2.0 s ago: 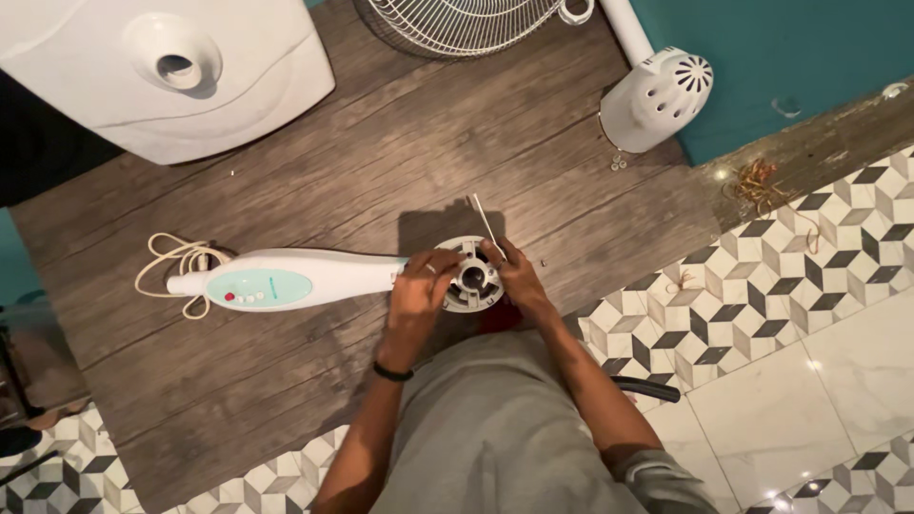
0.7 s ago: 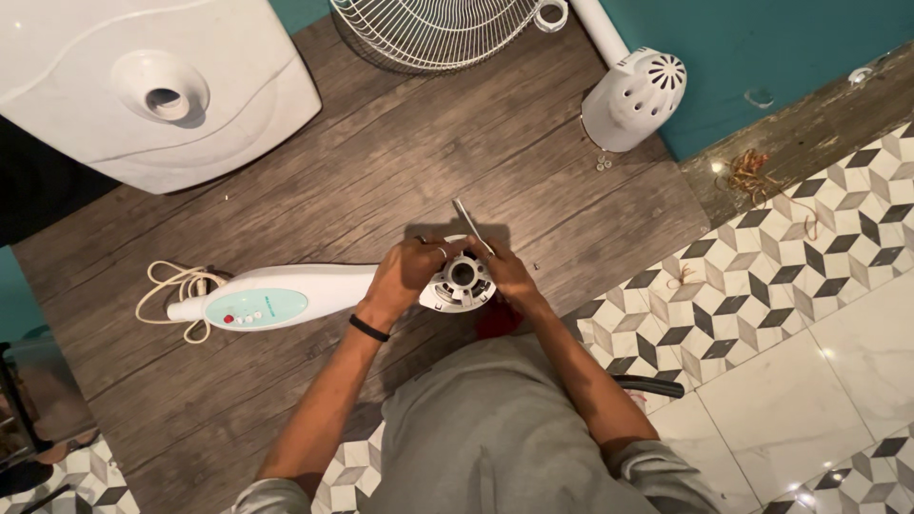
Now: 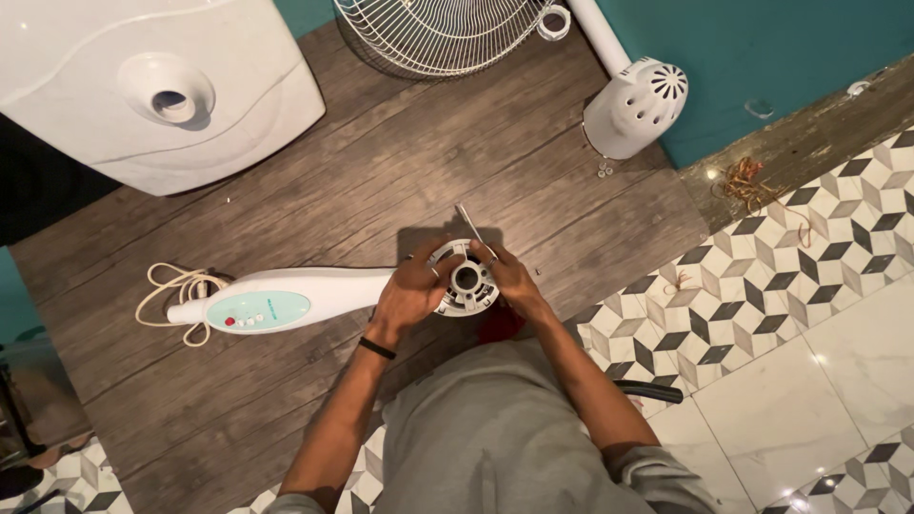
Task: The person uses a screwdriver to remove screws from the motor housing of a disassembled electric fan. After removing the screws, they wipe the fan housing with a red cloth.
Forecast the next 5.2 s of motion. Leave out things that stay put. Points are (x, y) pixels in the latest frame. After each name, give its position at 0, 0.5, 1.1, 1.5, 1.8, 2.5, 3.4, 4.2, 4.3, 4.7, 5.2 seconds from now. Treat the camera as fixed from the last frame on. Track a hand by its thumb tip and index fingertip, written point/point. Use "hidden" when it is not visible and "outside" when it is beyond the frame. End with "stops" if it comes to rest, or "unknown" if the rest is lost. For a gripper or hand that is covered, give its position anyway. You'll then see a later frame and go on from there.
green-handled screwdriver: (487, 247) (487, 245) (488, 245) (488, 245) (488, 246) (487, 245) (530, 236) (488, 229) (485, 227) stops
left hand: (450, 278)/(461, 258) (449, 270)/(457, 257) (450, 270)/(458, 257) (478, 301)/(461, 257) (488, 301)/(458, 252) (489, 298)/(454, 243) (485, 288)/(453, 245) stops
right hand: (475, 243)/(467, 254) (477, 242)/(469, 256) (479, 241)/(475, 250) (479, 240)/(476, 252) (480, 243)/(473, 254) (480, 252)/(474, 243) (531, 253)/(547, 229) (486, 239)/(488, 203) (479, 236)/(483, 199) (480, 232)/(471, 197) (475, 228)/(475, 195)

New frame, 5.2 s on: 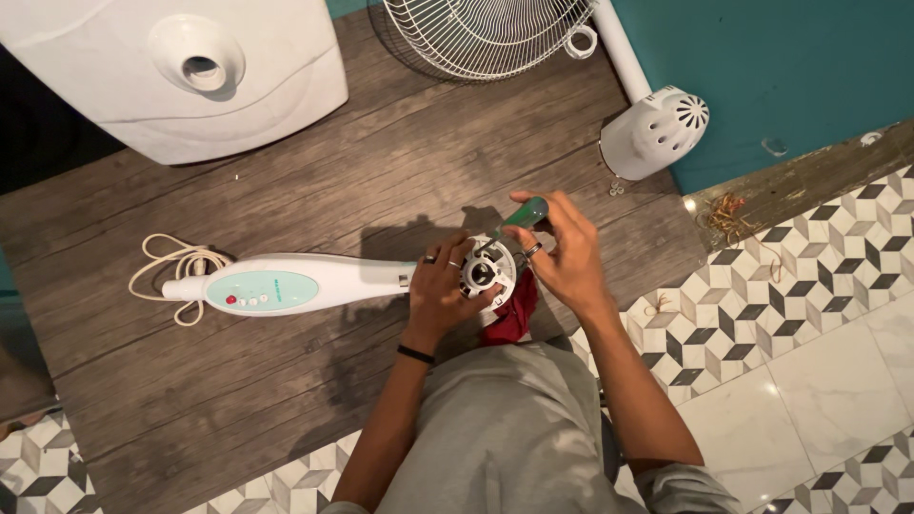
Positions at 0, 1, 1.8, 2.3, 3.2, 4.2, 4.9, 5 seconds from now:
green-handled screwdriver: (514, 224) (522, 223) (500, 235) (496, 239) (495, 237) (502, 235) stops
right hand: (511, 229)/(514, 195) (515, 224)/(524, 194) (477, 250)/(496, 222) (505, 240)/(494, 222) (511, 242)/(493, 221) (491, 248)/(497, 215) (489, 238)/(500, 211) (493, 238)/(507, 207)

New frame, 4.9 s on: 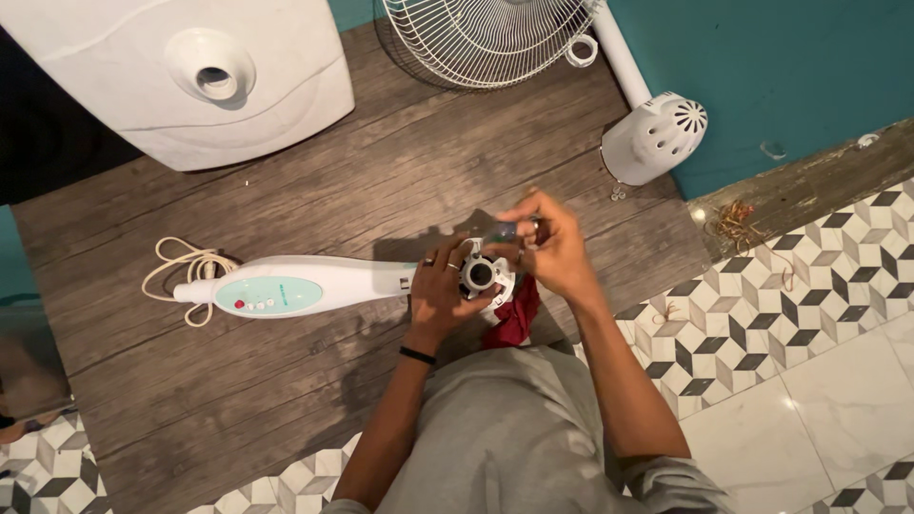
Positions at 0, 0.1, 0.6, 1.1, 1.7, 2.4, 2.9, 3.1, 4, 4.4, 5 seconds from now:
right hand: (488, 242)/(497, 215) (490, 242)/(504, 212) (489, 249)/(484, 216) (491, 249)/(476, 215) (498, 252)/(487, 234) (490, 254)/(497, 231) (492, 245)/(507, 229) (489, 251)/(481, 226) (499, 247)/(472, 231) (484, 267)/(475, 244) (495, 248)/(486, 238)

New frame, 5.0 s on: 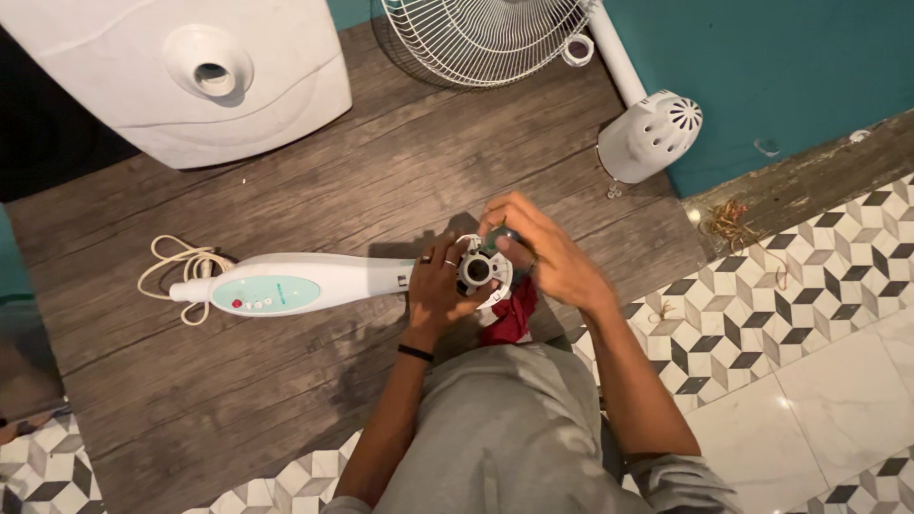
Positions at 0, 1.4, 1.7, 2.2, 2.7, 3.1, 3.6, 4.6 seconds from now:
green-handled screwdriver: (498, 238) (481, 237) (487, 237) (487, 223) (488, 218) (526, 201) (550, 284) (564, 273)
left hand: (494, 283)/(466, 238) (494, 284)/(464, 240) (498, 285)/(468, 237) (494, 286)/(469, 239) (493, 286)/(474, 242) (499, 290)/(475, 251) (488, 271)/(475, 243) (478, 253)/(481, 244)
right hand: (493, 243)/(485, 233) (481, 246)/(471, 226) (488, 244)/(481, 224) (480, 228)/(490, 211) (475, 217)/(494, 206) (541, 189)/(546, 170) (537, 295)/(545, 279) (549, 284)/(549, 273)

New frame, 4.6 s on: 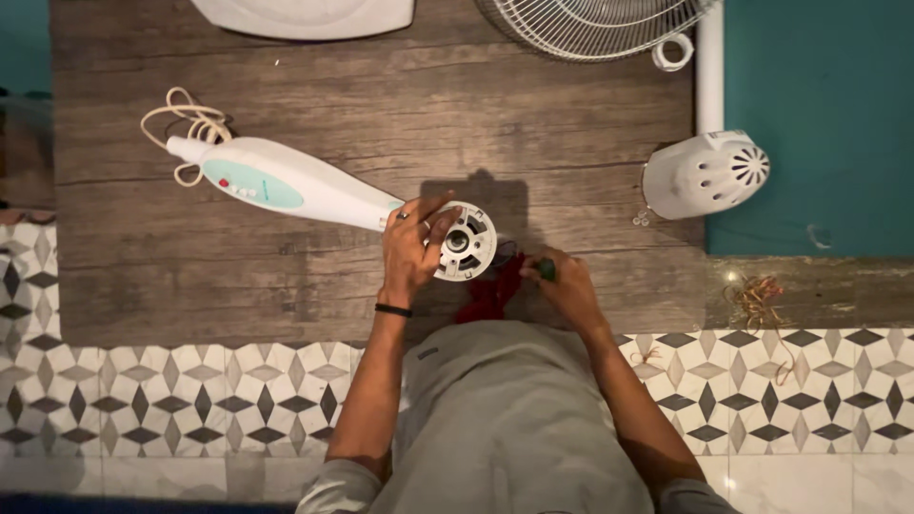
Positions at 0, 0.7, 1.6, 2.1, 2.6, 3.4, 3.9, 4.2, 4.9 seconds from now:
green-handled screwdriver: (543, 268) (495, 261) (501, 252) (497, 257) stops
left hand: (448, 217)/(459, 208) (429, 239)/(426, 224) (456, 267)/(453, 255) (456, 275)/(450, 265) (454, 272)/(447, 264) (459, 275)/(449, 266) (454, 278)/(450, 266) (457, 282)/(455, 272) (471, 278)/(464, 262)
right hand: (523, 273)/(528, 262) (462, 270)/(473, 245) (470, 270)/(472, 230) (469, 270)/(483, 248) (470, 271)/(492, 257) (469, 277)/(465, 235) stops

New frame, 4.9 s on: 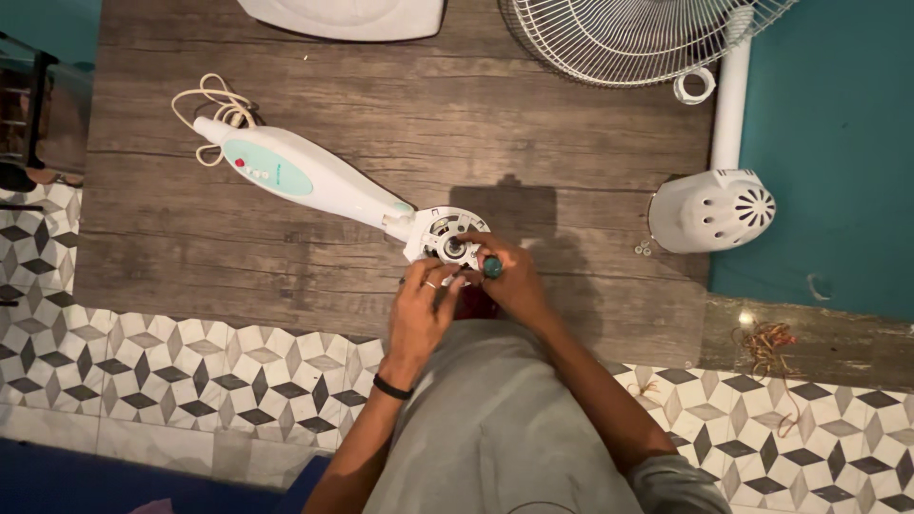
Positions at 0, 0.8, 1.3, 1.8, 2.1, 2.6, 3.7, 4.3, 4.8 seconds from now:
green-handled screwdriver: (491, 267) (428, 249) (396, 259) (400, 253) (401, 253) (401, 252) (449, 270) stops
left hand: (460, 281)/(455, 264) (404, 250)/(396, 225) (355, 246)/(383, 245) (368, 243)/(395, 241) (370, 243)/(395, 241) (370, 246)/(395, 242) (475, 278)/(460, 256) (464, 269)/(447, 258) (458, 279)/(443, 261)

